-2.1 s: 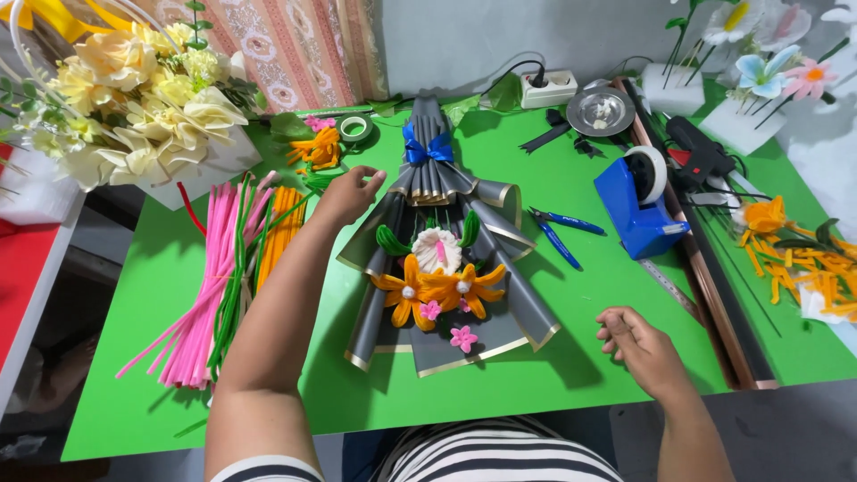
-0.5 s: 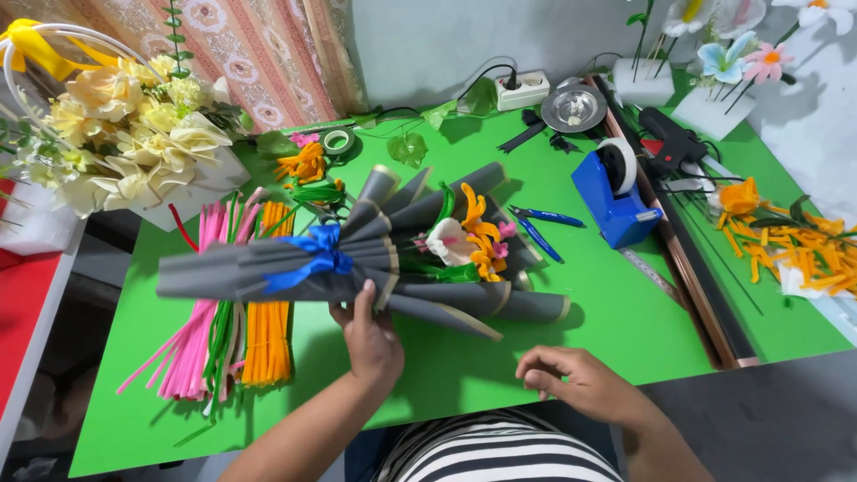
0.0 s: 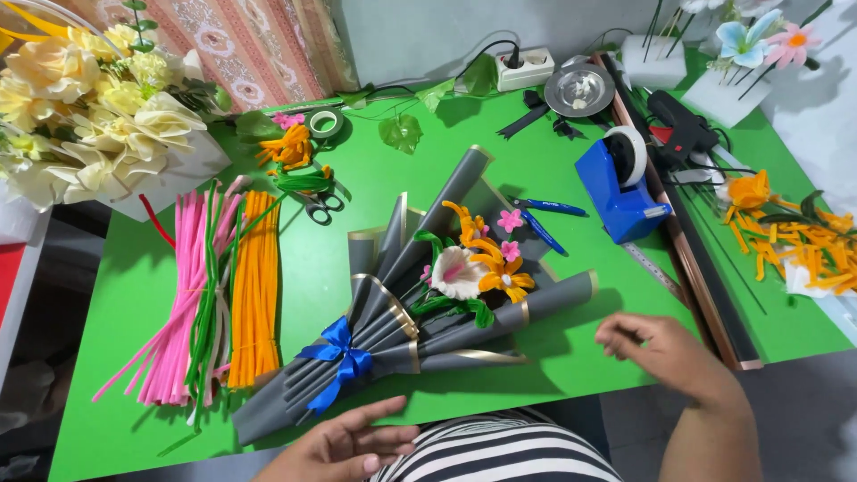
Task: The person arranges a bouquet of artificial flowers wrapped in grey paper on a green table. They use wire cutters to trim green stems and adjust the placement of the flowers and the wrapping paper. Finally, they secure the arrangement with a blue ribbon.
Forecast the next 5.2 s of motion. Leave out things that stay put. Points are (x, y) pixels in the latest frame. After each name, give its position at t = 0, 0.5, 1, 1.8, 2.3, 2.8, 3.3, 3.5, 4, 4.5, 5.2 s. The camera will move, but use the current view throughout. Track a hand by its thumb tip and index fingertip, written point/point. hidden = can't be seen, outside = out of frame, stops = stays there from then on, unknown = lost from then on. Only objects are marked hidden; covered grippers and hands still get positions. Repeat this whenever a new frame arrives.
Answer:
blue-handled wire cutters: (540, 217) (535, 218) (547, 207) (611, 172) (576, 241) (537, 237) (491, 217) (471, 238) (471, 231) (464, 258) (461, 263)
left hand: (378, 461)/(402, 402) (396, 322)/(370, 238) (358, 396)/(318, 287) (372, 406)/(325, 324) (416, 260)/(422, 216) (426, 243)/(432, 231) (435, 263)/(444, 210) (426, 256)/(432, 230) (439, 284)/(441, 238) (448, 260)/(439, 249) (422, 246)/(428, 234)
right hand: (601, 336)/(599, 348) (545, 235)/(547, 203) (542, 235)/(556, 186) (623, 175)/(614, 165) (580, 245)/(570, 225) (610, 229)/(560, 249) (500, 236)/(504, 211) (477, 258)/(466, 235) (486, 234)/(487, 215) (465, 238)/(448, 229) (455, 249)/(446, 229)

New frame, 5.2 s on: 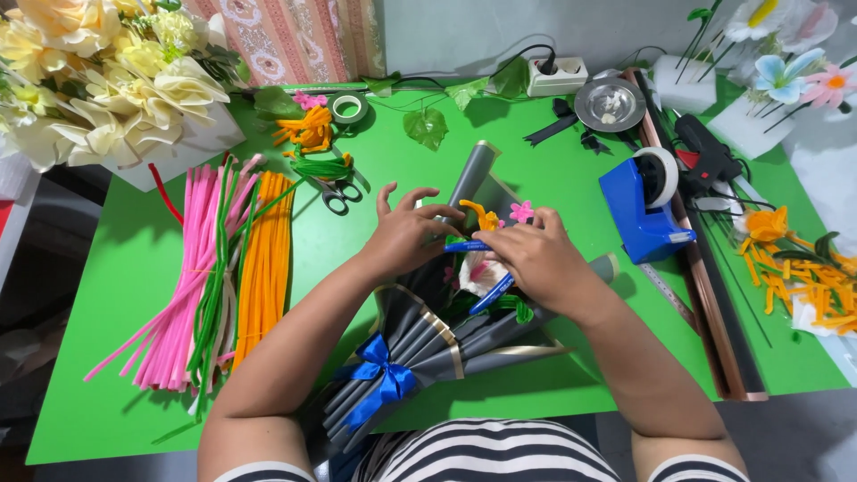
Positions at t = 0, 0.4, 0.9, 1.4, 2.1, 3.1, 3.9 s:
blue-handled wire cutters: (489, 268) (482, 269) (483, 268) (482, 267) (485, 265) (488, 265) (531, 278)
left hand: (446, 246)/(454, 234) (463, 256)/(458, 237) (459, 259)/(456, 239) (448, 253)/(453, 238) stops
right hand: (487, 254)/(479, 233) (478, 258)/(475, 218) (484, 252)/(465, 227) (492, 250)/(458, 231) (491, 249)/(464, 232) (502, 253)/(462, 236) (529, 262)/(507, 209)

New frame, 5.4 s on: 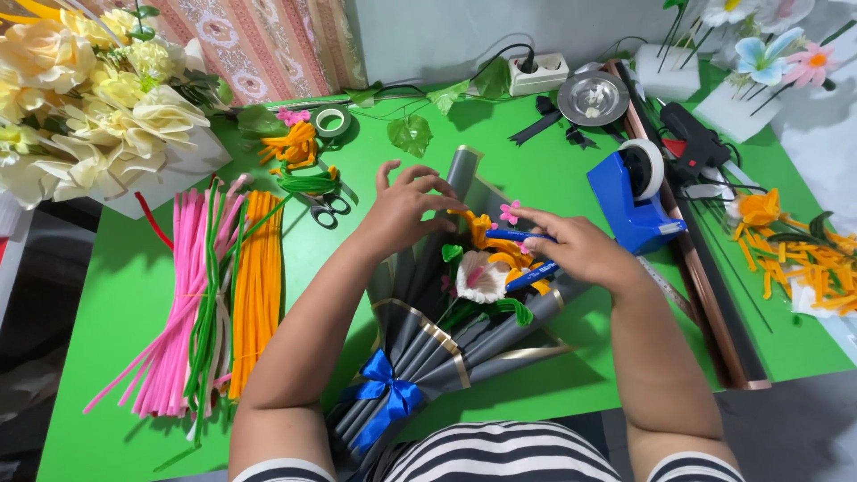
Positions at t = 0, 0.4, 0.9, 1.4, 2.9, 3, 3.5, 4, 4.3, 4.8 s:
blue-handled wire cutters: (532, 256) (501, 256) (493, 248) (491, 249) (508, 242) (535, 236) (552, 272) (519, 259) (506, 249) (503, 249)
left hand: (455, 229)/(460, 209) (470, 234)/(469, 215) (479, 246)/(473, 217) (478, 240)/(474, 221) (471, 238)/(468, 219) (461, 237)/(470, 198) (479, 252)/(491, 218) (485, 235)/(480, 228) (481, 234)/(473, 227) (483, 233)/(474, 223)
right hand: (533, 248)/(513, 212) (502, 243)/(492, 216) (497, 236)/(482, 219) (495, 236)/(474, 214) (511, 229)/(487, 190) (532, 230)/(517, 179) (547, 266)/(520, 231) (514, 255)/(492, 221) (504, 243)/(484, 219) (503, 239)/(486, 218)

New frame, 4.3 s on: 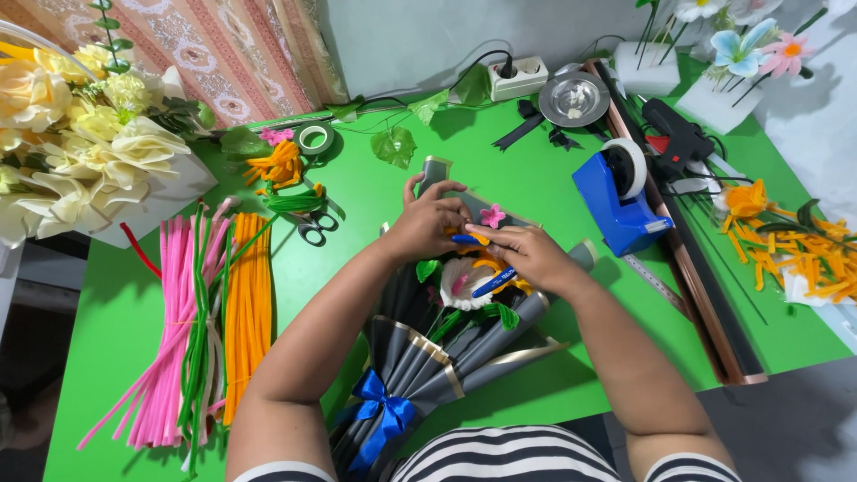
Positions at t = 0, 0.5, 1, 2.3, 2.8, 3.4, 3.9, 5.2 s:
blue-handled wire cutters: (493, 260) (491, 259) (494, 259) (495, 257) (510, 257) (504, 256) (547, 241) (617, 265)
left hand: (469, 244)/(461, 237) (471, 243)/(461, 233) (470, 243)/(464, 231) (469, 240)/(461, 231) (473, 239)/(462, 232) (473, 242)/(461, 237) (481, 246)/(482, 231) (481, 272)/(500, 252)
right hand: (491, 254)/(469, 230) (490, 249)/(472, 228) (495, 247)/(475, 228) (489, 252)/(468, 222) (500, 250)/(479, 219) (494, 250)/(476, 236) (541, 237)/(526, 202) (611, 256)/(594, 224)

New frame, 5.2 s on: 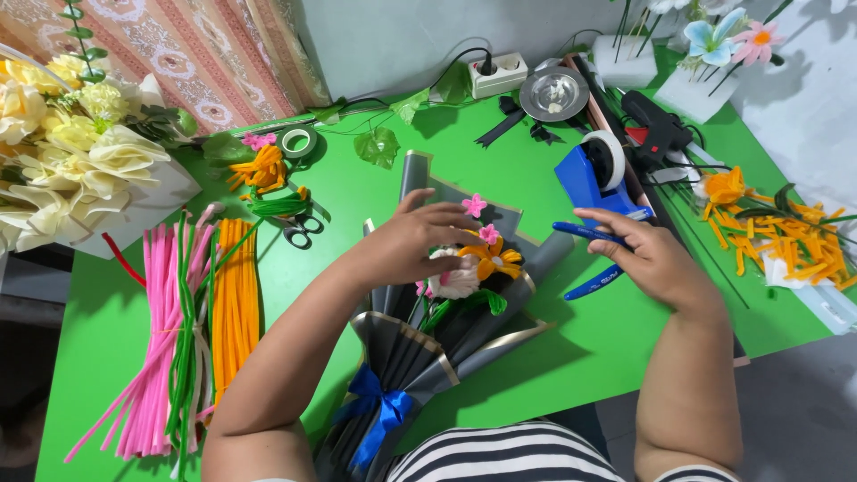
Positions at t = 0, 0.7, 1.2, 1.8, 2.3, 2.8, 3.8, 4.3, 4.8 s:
flower bouquet wrapped in grey paper with a blue bow: (424, 321) (424, 321) (426, 322) (430, 318) (429, 321) (420, 273) (420, 190) (378, 222) (378, 234)
blue-handled wire cutters: (599, 256) (620, 228) (660, 224) (701, 227) (702, 232) (691, 231) (671, 232) (689, 272) (478, 325)
left hand: (465, 268)/(482, 247) (354, 429)/(325, 369) (397, 427)/(360, 360) (406, 382)/(366, 351) (399, 383)/(379, 354) (389, 346)/(377, 307) (470, 292)/(462, 263) (486, 275)/(468, 238) (493, 263)/(472, 257)
right hand: (592, 247)/(574, 216) (648, 214)/(644, 203) (676, 224)/(690, 221) (718, 228)/(734, 226) (721, 230)/(735, 229) (712, 233)/(730, 230) (689, 233)/(709, 233) (709, 261)/(724, 261) (435, 286)/(425, 270)

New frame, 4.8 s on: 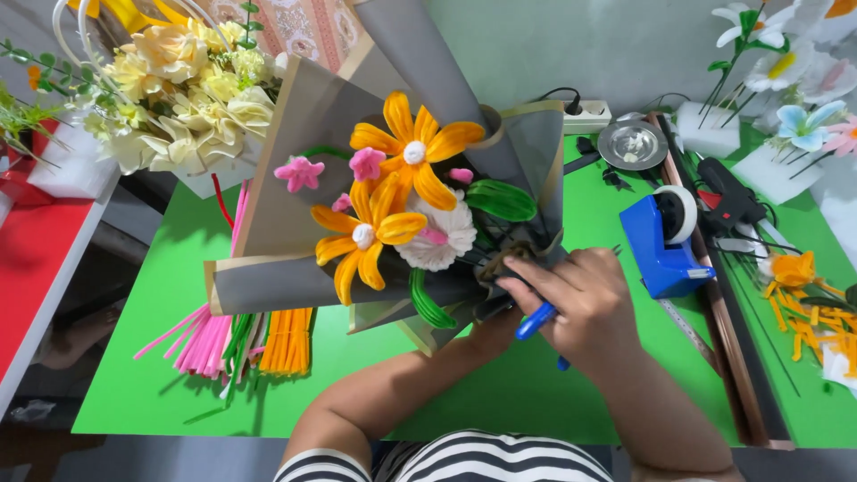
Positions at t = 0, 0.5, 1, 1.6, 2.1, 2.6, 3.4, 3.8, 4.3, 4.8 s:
flower bouquet wrapped in grey paper with a blue bow: (442, 234) (439, 243) (474, 243) (492, 312) (502, 316) (498, 316) (496, 318) stops
blue-handled wire cutters: (549, 319) (477, 287) (487, 276) (489, 326) (639, 361) (603, 236) (585, 254) stops
left hand: (548, 283)/(526, 275) (543, 293)/(528, 280) (544, 334)/(536, 315) (455, 443)/(473, 420) (477, 304)/(481, 301) (479, 307)/(479, 303) (479, 312)/(473, 308) (481, 317)/(478, 312) (486, 322)/(485, 317) (487, 323)/(485, 319)
right hand: (511, 279)/(506, 261) (476, 265)/(473, 252) (493, 252)/(500, 253) (501, 305)/(501, 316) (599, 353)/(609, 324) (621, 252)/(603, 201) (601, 302)/(602, 275) (560, 389)/(583, 315) (565, 381)/(568, 303) (559, 378)/(556, 309)

